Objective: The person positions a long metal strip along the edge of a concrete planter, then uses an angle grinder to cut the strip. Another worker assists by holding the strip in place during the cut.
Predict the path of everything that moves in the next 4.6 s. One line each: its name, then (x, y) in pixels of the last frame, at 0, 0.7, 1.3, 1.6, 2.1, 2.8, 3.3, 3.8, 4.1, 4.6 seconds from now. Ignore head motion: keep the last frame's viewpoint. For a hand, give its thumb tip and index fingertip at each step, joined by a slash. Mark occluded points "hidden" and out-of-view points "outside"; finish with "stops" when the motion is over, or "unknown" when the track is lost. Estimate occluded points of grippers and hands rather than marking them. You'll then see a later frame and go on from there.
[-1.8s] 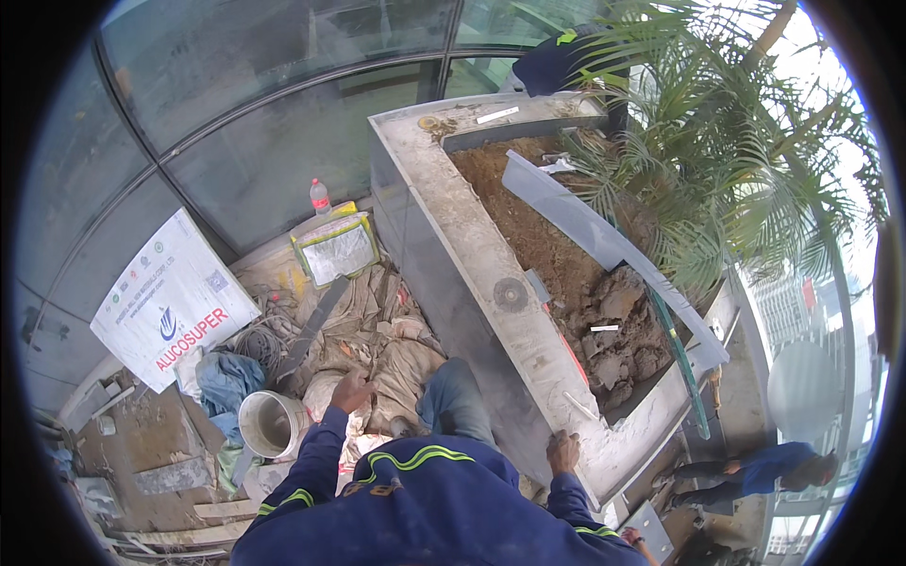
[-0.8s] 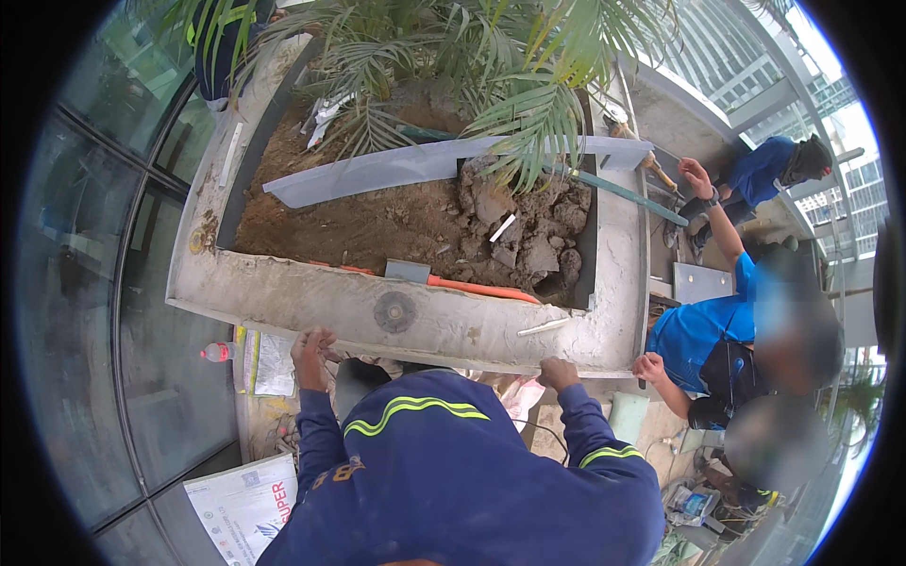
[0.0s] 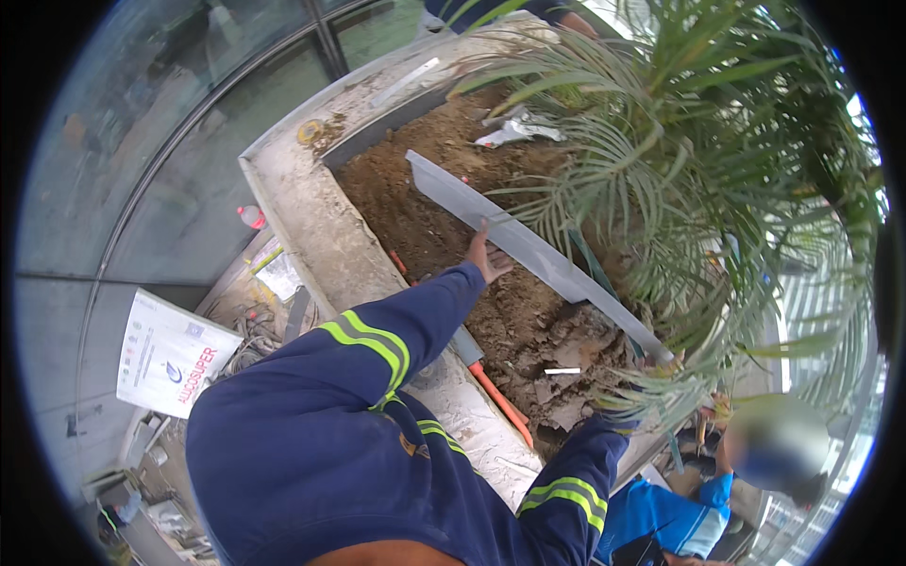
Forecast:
long notched grey strip: (535, 252) (527, 255) (479, 270) (467, 280) (449, 279) (467, 288) (526, 305) (534, 303) (530, 285) (523, 284)
left hand: (480, 218)/(493, 242) (469, 224)/(496, 226) (405, 215)/(435, 224) (393, 217)/(419, 227) (390, 222)/(413, 230) (400, 215)/(421, 222) (466, 210)/(470, 223) (480, 206)/(478, 210) (481, 201)/(486, 210) (466, 205)/(461, 213)
right hand: (657, 376)/(653, 375) (668, 390)/(665, 391) (617, 395)/(617, 389) (606, 397)/(600, 392) (649, 449)/(648, 446) (584, 404)/(576, 401) (610, 405)/(603, 402) (609, 382)/(600, 386) (604, 353)/(596, 373) (605, 367)/(591, 371)

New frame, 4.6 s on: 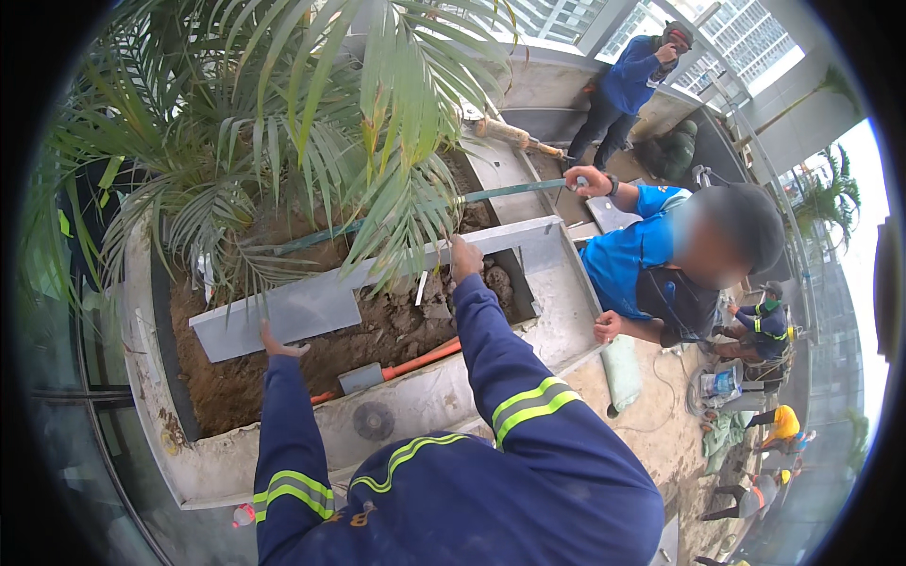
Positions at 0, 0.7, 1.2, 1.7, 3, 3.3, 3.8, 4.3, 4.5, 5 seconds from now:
orange and grey corded angle grinder: (510, 136) (510, 136) (510, 136) (510, 136) (530, 209) (338, 319) (331, 436) (304, 459) (272, 462) (240, 512)
left hand: (262, 318)/(274, 321) (339, 397)/(361, 390) (344, 435)/(360, 419) (345, 432)/(358, 418) (491, 421)/(456, 350) (307, 455)/(295, 413) (276, 497)/(275, 480) (238, 510)/(242, 490) (211, 518)/(210, 493) (216, 549)/(208, 528)
right hand: (455, 236)/(459, 250) (550, 178)/(567, 181) (593, 215)/(609, 204) (638, 257)/(661, 246) (473, 360)/(472, 326) (323, 433)/(316, 404) (374, 489)/(361, 459) (318, 511)/(306, 482) (273, 507)/(253, 483) (258, 512)/(234, 493)

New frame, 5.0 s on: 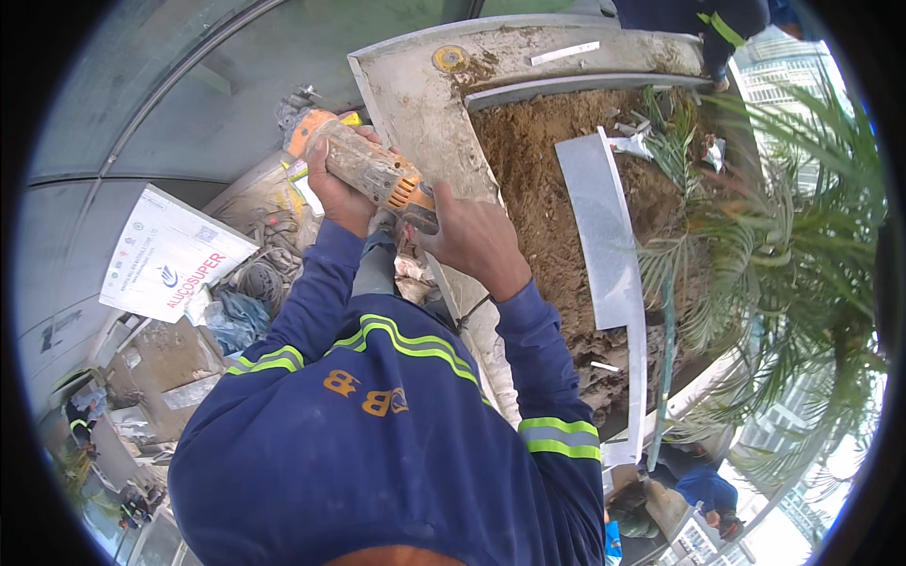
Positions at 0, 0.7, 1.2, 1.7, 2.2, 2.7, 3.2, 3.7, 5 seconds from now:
orange and grey corded angle grinder: (371, 170) (463, 261) (491, 293) (438, 235) (447, 161) (420, 115) (399, 161) (463, 209) (431, 237)
left hand: (316, 141)/(349, 125) (437, 221)/(465, 208) (467, 195)/(490, 195) (419, 137)/(455, 140) (444, 91)/(489, 103) (424, 49)/(476, 65) (387, 73)/(424, 84) (415, 151)/(437, 144) (368, 189)/(400, 173)
right hand: (419, 236)/(444, 200) (496, 391)/(489, 386) (535, 491)/(526, 472) (506, 433)/(494, 417) (506, 453)/(512, 432) (388, 461)/(427, 460) (511, 409)/(519, 398) (599, 408)/(591, 400) (610, 377)/(596, 378)

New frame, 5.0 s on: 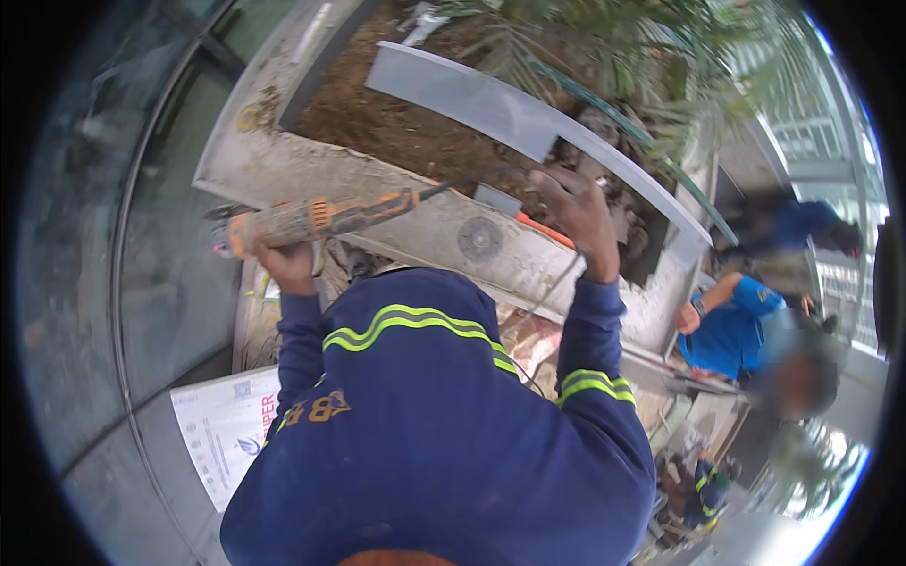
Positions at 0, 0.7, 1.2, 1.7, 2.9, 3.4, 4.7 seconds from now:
orange and grey corded angle grinder: (309, 219) (322, 217) (313, 214) (274, 195) (357, 166) (293, 129) (315, 143)
left hand: (251, 233)/(268, 206) (274, 222)/(283, 205) (256, 229)/(273, 202) (216, 219)/(228, 187) (324, 169)/(326, 156) (255, 143)/(266, 127) (287, 136)/(298, 131)
right hand: (540, 174)/(541, 191) (554, 171)/(560, 196) (551, 163)/(552, 180) (599, 84)/(591, 84) (430, 181)/(410, 129) (342, 122)/(339, 105) (356, 153)/(362, 137)

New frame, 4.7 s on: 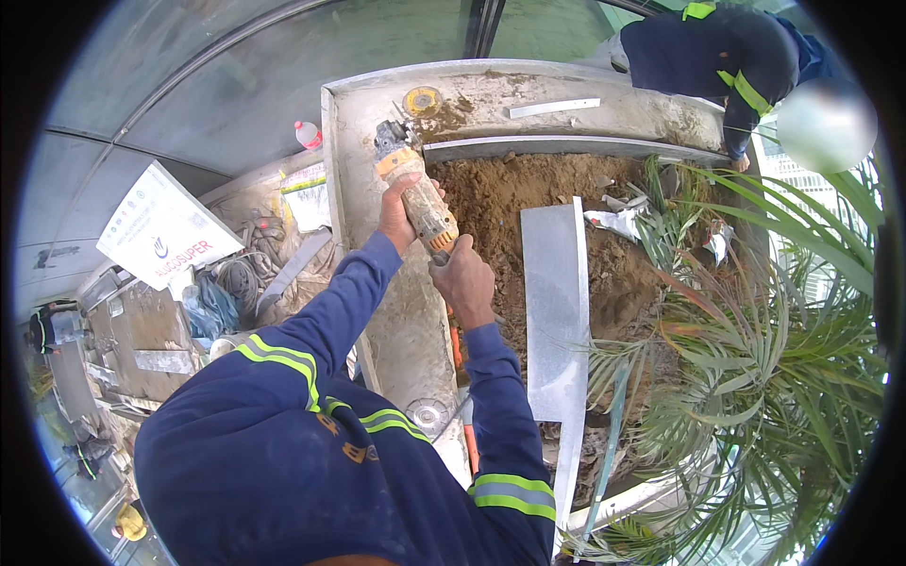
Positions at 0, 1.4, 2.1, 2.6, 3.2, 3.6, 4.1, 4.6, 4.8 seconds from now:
orange and grey corded angle grinder: (426, 209) (453, 206) stops
left hand: (415, 176)/(430, 178) (435, 174)/(442, 173) (439, 188)/(448, 176) (443, 191)/(455, 182) stops
right hand: (440, 259)/(461, 252) (473, 250)/(490, 239) stops

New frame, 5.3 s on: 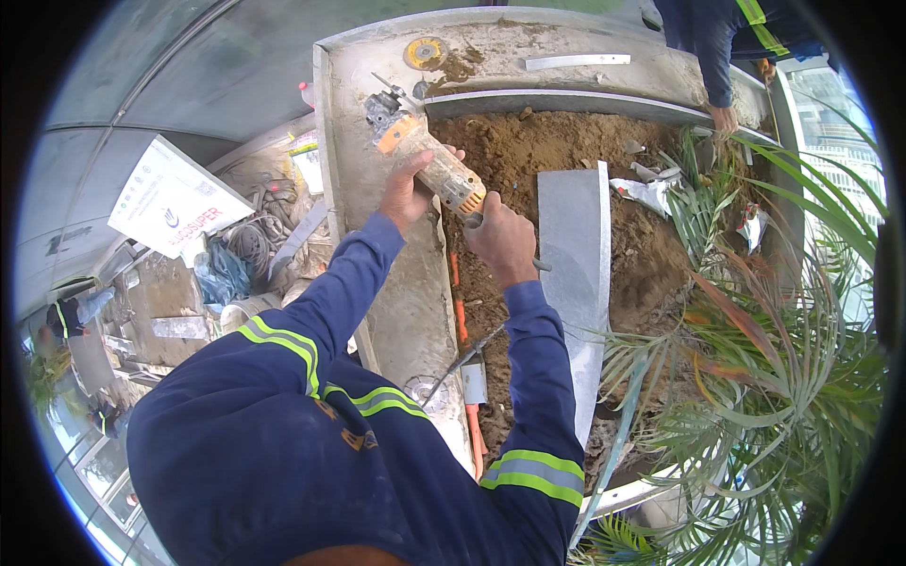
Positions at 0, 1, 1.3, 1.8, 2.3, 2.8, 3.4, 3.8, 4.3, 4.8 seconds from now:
left hand: (428, 154)/(443, 145) (442, 146)/(457, 139) (441, 145)/(456, 139) (440, 145)/(454, 139) (443, 146)/(452, 138) (443, 148)/(455, 141) (443, 146)/(452, 138) (447, 150)/(458, 145) (441, 144)/(452, 139) (436, 137)/(448, 134)

